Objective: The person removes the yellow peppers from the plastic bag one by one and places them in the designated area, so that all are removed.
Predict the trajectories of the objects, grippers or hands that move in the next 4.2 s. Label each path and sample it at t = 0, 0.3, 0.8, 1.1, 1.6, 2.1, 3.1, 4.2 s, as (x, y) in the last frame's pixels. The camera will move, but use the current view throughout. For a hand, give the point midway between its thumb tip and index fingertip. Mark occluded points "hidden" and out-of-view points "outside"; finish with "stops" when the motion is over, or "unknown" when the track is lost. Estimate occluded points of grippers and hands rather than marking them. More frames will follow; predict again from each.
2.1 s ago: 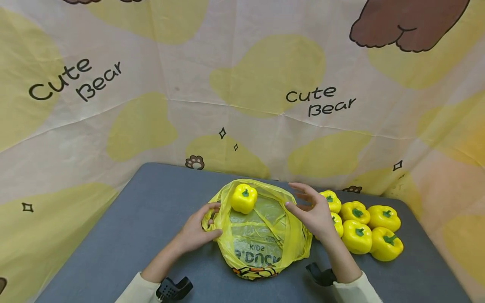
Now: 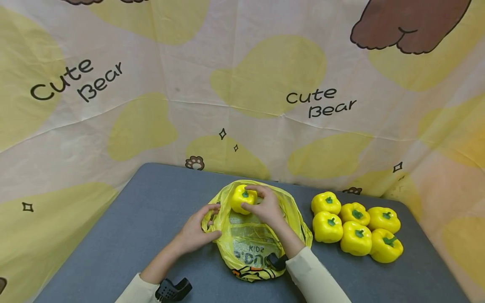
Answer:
yellow bell pepper: (243, 199) (243, 199) (243, 199) (245, 199) (252, 201) (273, 206) (328, 233) (327, 255)
right hand: (240, 197) (240, 197) (239, 198) (241, 199) (249, 201) (271, 207) (328, 235) (325, 252)

